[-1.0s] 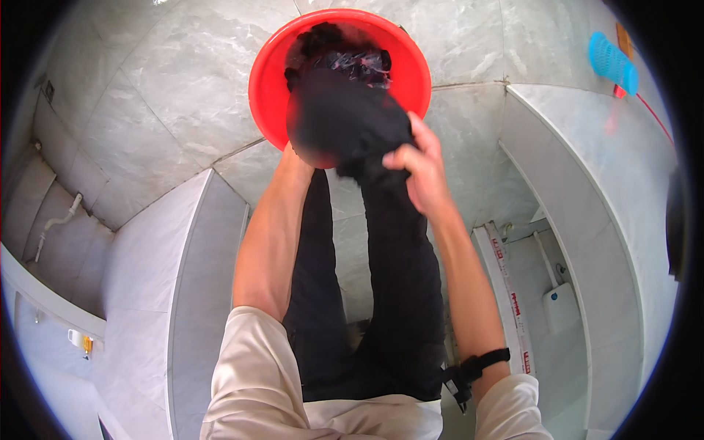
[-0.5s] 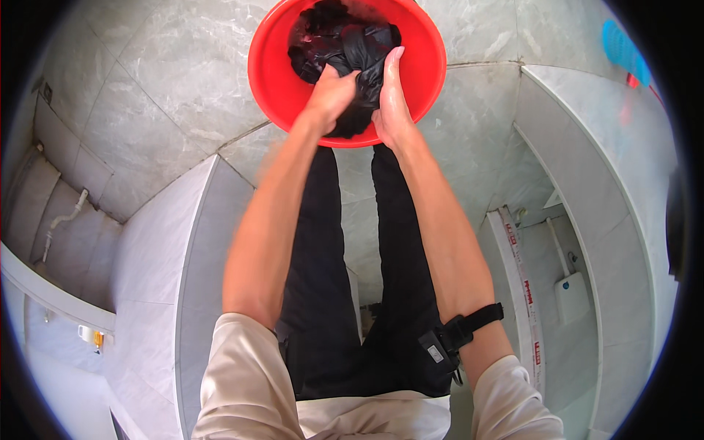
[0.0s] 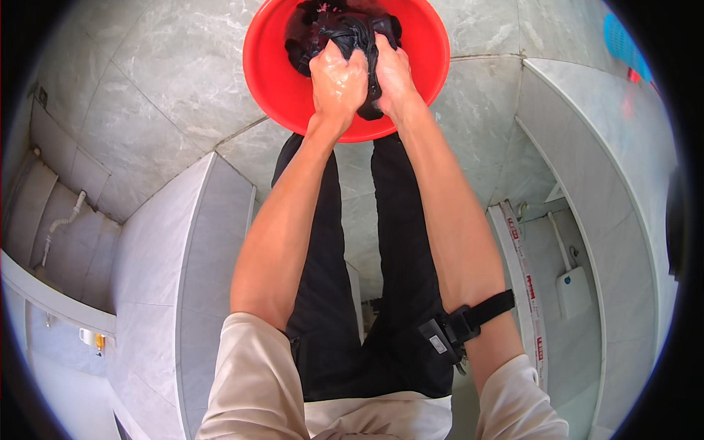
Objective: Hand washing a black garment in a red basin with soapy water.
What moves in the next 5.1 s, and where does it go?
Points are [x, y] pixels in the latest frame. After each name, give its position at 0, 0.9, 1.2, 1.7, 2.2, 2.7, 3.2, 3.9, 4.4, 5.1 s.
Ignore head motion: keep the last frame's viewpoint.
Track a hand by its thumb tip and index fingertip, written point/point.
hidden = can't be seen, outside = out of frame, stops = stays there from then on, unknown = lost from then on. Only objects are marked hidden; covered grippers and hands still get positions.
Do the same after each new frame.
wet black garment: [352, 46] [346, 71] [343, 72] [360, 70] [359, 60] [361, 57] [355, 69] [367, 68] [372, 70] [368, 65]
left hand: [358, 49]/[356, 42] [320, 64]/[339, 65] [311, 62]/[340, 60] [358, 54]/[359, 51] [383, 98]/[373, 86] [376, 85]/[370, 68] [378, 101]/[363, 70] [373, 154]/[384, 153] [370, 177]/[379, 172] [391, 108]/[387, 110]
right hand: [377, 29]/[363, 37] [395, 61]/[387, 55] [400, 64]/[369, 62] [397, 57]/[374, 45] [373, 62]/[365, 68] [373, 62]/[354, 70] [389, 77]/[357, 74] [388, 63]/[362, 75] [371, 82]/[341, 91] [368, 73]/[363, 78]

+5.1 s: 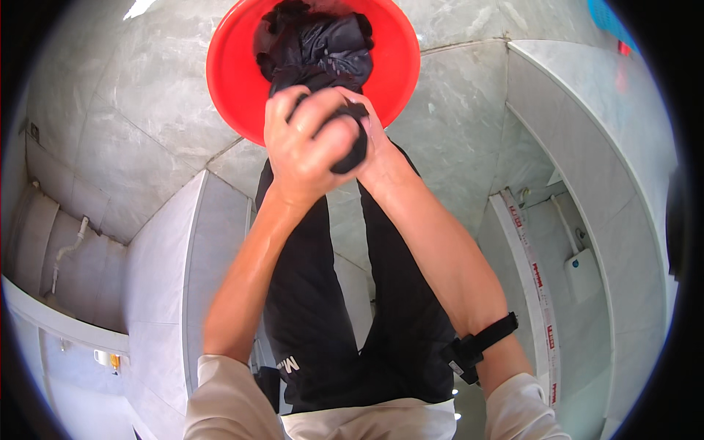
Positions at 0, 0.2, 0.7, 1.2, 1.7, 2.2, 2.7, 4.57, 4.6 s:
wet black garment: [326, 77] [316, 77] [318, 74] [332, 81] [316, 103] [315, 87] [322, 69] [315, 85] [312, 85]
left hand: [355, 118]/[347, 123] [303, 81]/[297, 93] [308, 79]/[319, 83] [327, 68]/[321, 70] [339, 108]/[329, 71] [301, 73]/[295, 77] [333, 84]/[323, 82] [364, 130]/[344, 118] [361, 131]/[344, 118]
right hand: [330, 83]/[325, 90] [325, 81]/[321, 84] [326, 87]/[337, 68] [350, 77]/[358, 65] [323, 72]/[306, 101] [331, 58]/[299, 86] [335, 70]/[324, 75] [337, 88]/[312, 97] [338, 88]/[313, 100]

